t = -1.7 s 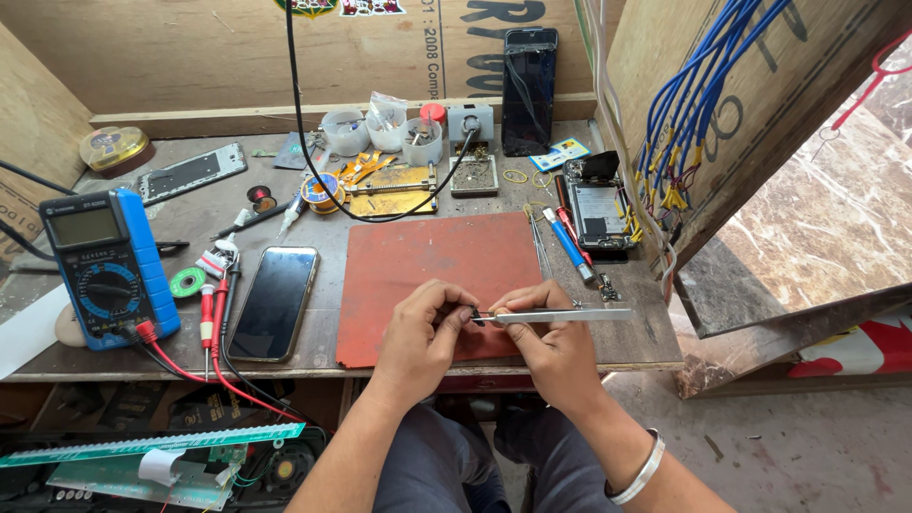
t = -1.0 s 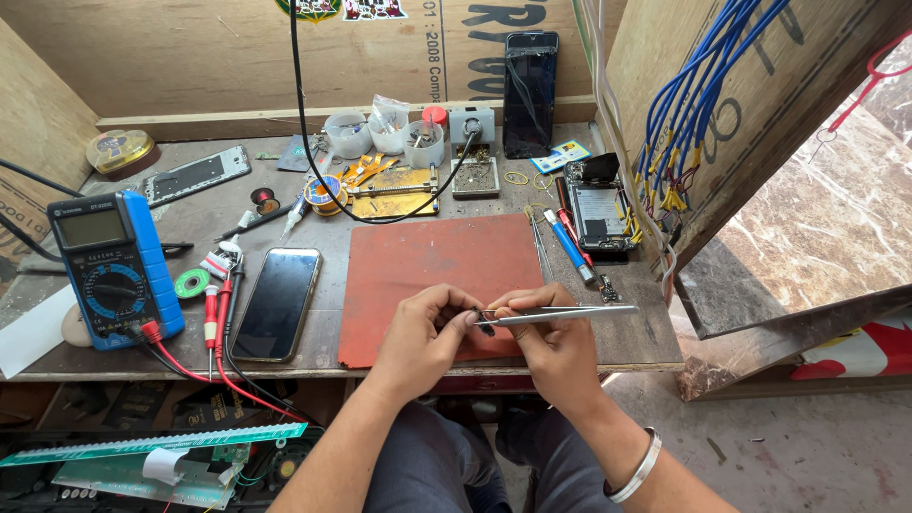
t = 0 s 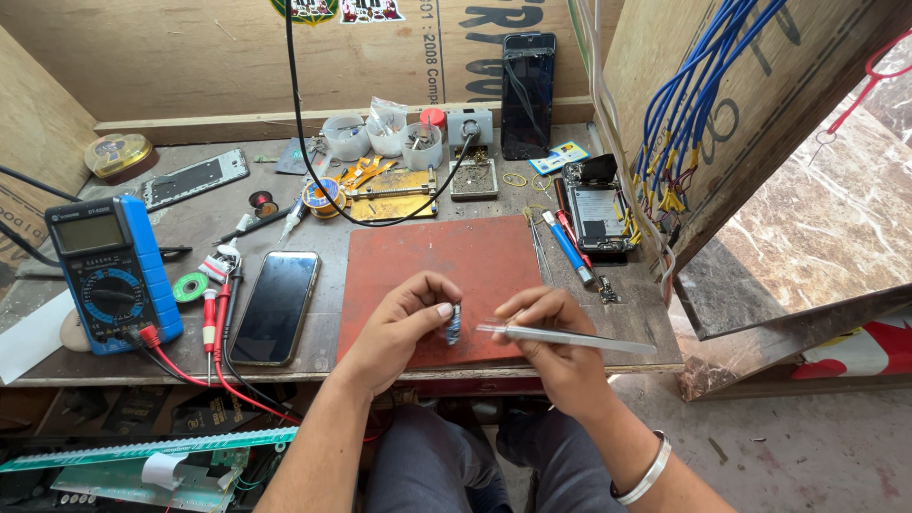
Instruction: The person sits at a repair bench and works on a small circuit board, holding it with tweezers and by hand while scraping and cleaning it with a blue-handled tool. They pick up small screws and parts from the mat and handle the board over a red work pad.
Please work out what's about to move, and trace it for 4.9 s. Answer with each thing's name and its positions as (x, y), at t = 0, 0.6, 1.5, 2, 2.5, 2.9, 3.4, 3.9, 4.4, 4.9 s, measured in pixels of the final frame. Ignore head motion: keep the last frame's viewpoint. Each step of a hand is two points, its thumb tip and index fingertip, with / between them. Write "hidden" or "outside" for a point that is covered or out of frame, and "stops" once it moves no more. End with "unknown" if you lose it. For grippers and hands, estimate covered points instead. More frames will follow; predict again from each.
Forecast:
metal tweezers: (567, 338) (567, 331) (543, 361) (538, 361) (578, 329) (580, 311) (574, 283) (563, 318) (546, 319) (534, 324)
small blue circuit board: (453, 323) (465, 317) (481, 321) (473, 317) (462, 309) (460, 305) (464, 307) (463, 309) (466, 311) (466, 317)
left hand: (447, 307)/(455, 298) (455, 306)/(458, 299) (476, 328)/(475, 319) (471, 324)/(468, 313) (455, 314)/(451, 291) (458, 308)/(462, 301) (461, 310)/(460, 298) (461, 312)/(459, 301) (462, 312)/(458, 301) (459, 321)/(453, 304)
right hand: (516, 330)/(522, 324) (520, 318)/(514, 299) (493, 327)/(497, 317) (498, 329)/(489, 309) (529, 300)/(511, 276) (528, 311)/(506, 299) (524, 304)/(516, 295) (515, 315)/(504, 303) (509, 322)/(498, 308) (499, 326)/(492, 316)

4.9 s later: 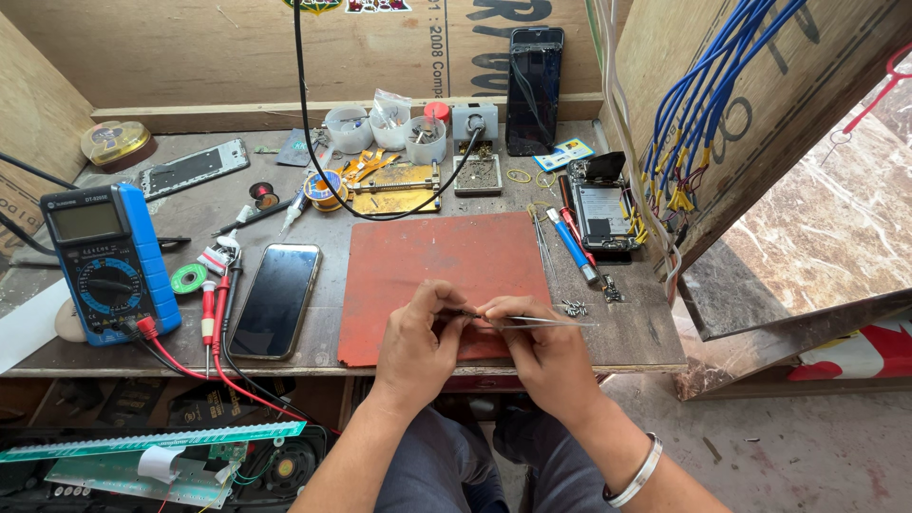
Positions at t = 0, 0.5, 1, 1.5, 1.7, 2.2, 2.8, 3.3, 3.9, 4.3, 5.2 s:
metal tweezers: (536, 322) (541, 317) (596, 309) (557, 330) (552, 333) (536, 337) (554, 323) (582, 323) (556, 337) (552, 338) (550, 341)
left hand: (460, 317)/(455, 300) (461, 316)/(449, 312) (461, 310)/(440, 312) (461, 310)/(440, 311) (463, 313)/(442, 311) (458, 319)/(442, 311) (470, 323)/(452, 314) (465, 313)/(438, 311) (460, 311)/(431, 312) (461, 313)/(432, 313) (458, 316)/(444, 307)
right hand: (501, 323)/(494, 313) (511, 328)/(503, 313) (542, 312)/(542, 303) (511, 327)/(504, 314) (509, 328)/(499, 315) (504, 337)/(493, 323) (508, 323)/(508, 317) (533, 322)/(530, 315) (510, 331)/(506, 317) stops

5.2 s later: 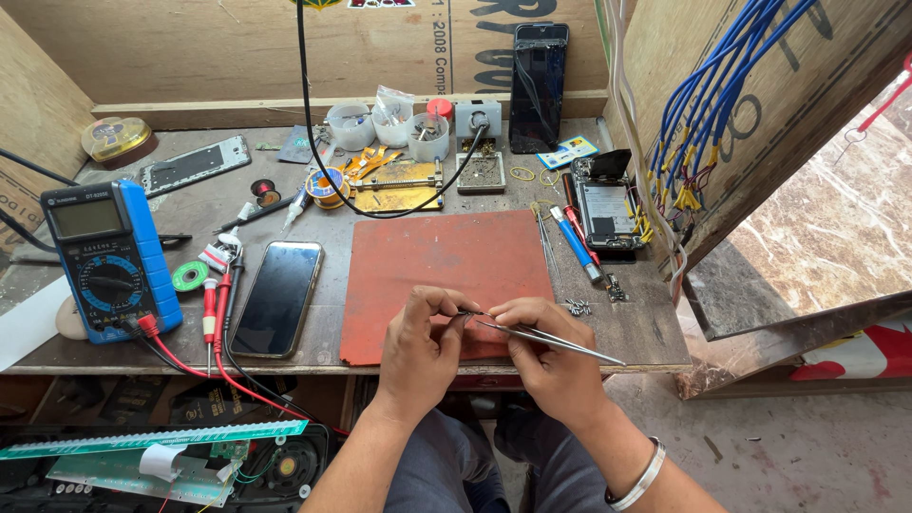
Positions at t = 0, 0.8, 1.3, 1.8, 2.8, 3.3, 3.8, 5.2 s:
metal tweezers: (553, 341) (559, 322) (541, 354) (600, 323) (555, 346) (544, 356) (558, 332) (561, 345)
small blue circuit board: (472, 312) (465, 317) (462, 324) (457, 313) (458, 316) (461, 320) (449, 310) (461, 323)
left hand: (461, 315)/(446, 306) (468, 323)/(448, 295) (460, 318)/(443, 263) (458, 318)/(443, 275) (452, 321)/(440, 287) (451, 323)/(436, 296) (449, 316)/(422, 296) (465, 332)/(454, 309)
right hand: (514, 335)/(506, 320) (507, 333)/(500, 322) (508, 354)/(499, 348) (542, 323)/(543, 317) (507, 338)/(498, 330) (503, 345)/(496, 334) (506, 333)/(505, 320) (498, 343)/(501, 331)

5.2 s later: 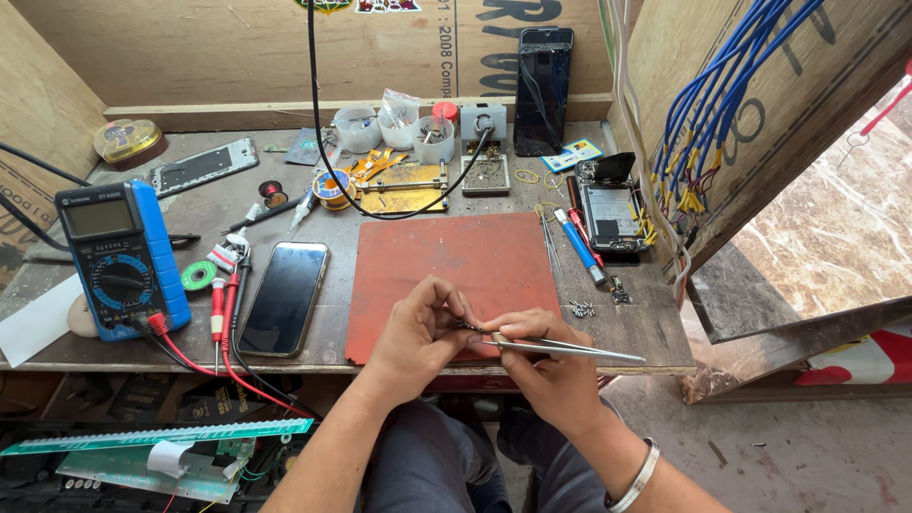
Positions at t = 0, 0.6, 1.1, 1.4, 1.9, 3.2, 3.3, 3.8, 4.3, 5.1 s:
metal tweezers: (564, 348) (604, 348) (590, 342) (581, 288) (543, 260) (552, 262) (560, 278) (572, 261) (583, 323) (585, 352)
small blue circuit board: (465, 325) (453, 316) (454, 308) (455, 302) (457, 304) (467, 299) (467, 299) (472, 305) (475, 311) (449, 308)
left hand: (469, 334)/(458, 311) (454, 325)/(433, 302) (461, 318)/(440, 299) (463, 315)/(453, 290) (470, 313)/(462, 296) (468, 307)/(472, 290) (469, 310)/(473, 287) (468, 321)/(474, 297) (474, 343)/(469, 322) (459, 340)/(448, 283)
right hand: (501, 345)/(505, 332) (544, 327)/(551, 319) (527, 323)/(535, 319) (548, 328)/(543, 320) (535, 288)/(538, 305) (563, 264)/(546, 229) (567, 274)/(552, 238) (541, 276)/(531, 266) (540, 311)/(549, 305) (535, 345)/(533, 323)

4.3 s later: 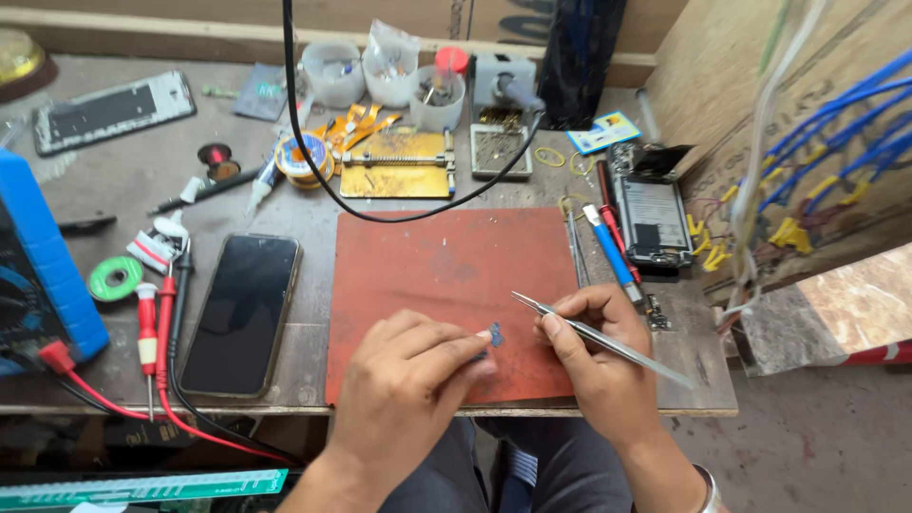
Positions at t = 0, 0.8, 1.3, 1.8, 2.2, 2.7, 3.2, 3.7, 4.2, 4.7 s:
metal tweezers: (601, 339) (605, 379) (572, 386) (580, 385) (580, 384) (580, 385) (555, 363) (581, 259) (554, 215) (580, 300)
small blue circuit board: (489, 336) (451, 319) (452, 317) (451, 317) (449, 315) (446, 317) (465, 340) (516, 227) (512, 195) (517, 200)
left hand: (482, 370)/(477, 344) (464, 365)/(456, 300) (462, 366)/(457, 304) (454, 373)/(457, 304) (455, 372)/(455, 298) (454, 366)/(452, 292) (451, 367)/(459, 304) (485, 380)/(481, 310) (516, 385)/(530, 338) (510, 378)/(495, 362)
right hand: (552, 322)/(561, 314) (547, 365)/(547, 340) (537, 385)/(529, 361) (541, 386)/(532, 362) (539, 386)/(533, 362) (534, 380)/(529, 357) (517, 358)/(513, 345) (542, 234)/(546, 229) (534, 197)/(535, 191) (516, 266)/(534, 269)

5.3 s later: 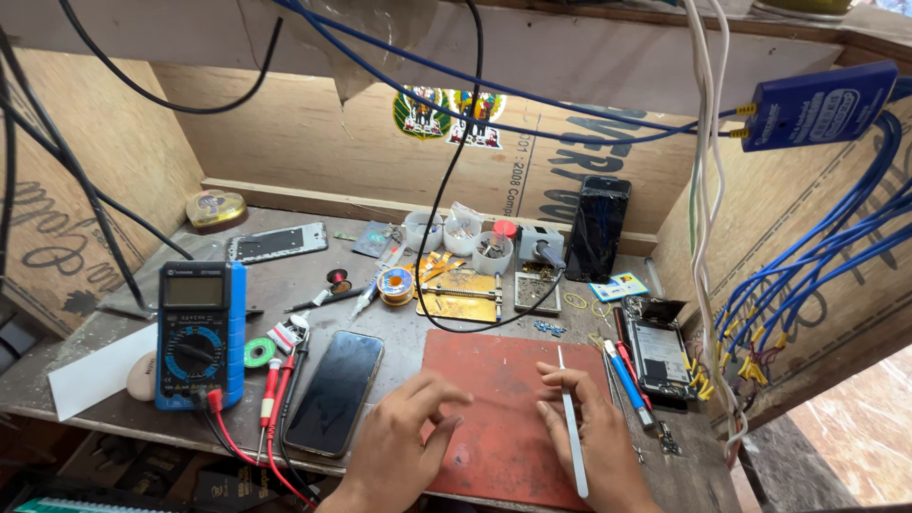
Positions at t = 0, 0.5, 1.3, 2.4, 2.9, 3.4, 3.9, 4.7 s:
metal tweezers: (571, 425) (556, 416) (551, 415) (545, 372) stops
small dark and silver circuit board: (395, 235) hidden hidden (505, 392) (499, 412) stops
blue-handled cleaning tool: (628, 385) (628, 385) (628, 385) hidden (616, 368) (608, 373) (576, 406) (561, 438)
left hand: (462, 418)/(466, 394) (385, 232)/(380, 228) (382, 241)/(367, 231) (503, 402)/(507, 379) (479, 420)/(494, 388) (485, 426)/(486, 397) (490, 431)/(490, 410) (492, 432)/(491, 415)
right hand: (541, 408)/(552, 383) (532, 420)/(546, 396) (522, 429)/(542, 406) (573, 372)/(594, 378) (626, 391)/(625, 366) (612, 395)/(618, 350) (554, 410)/(555, 392) (555, 448)/(548, 433)

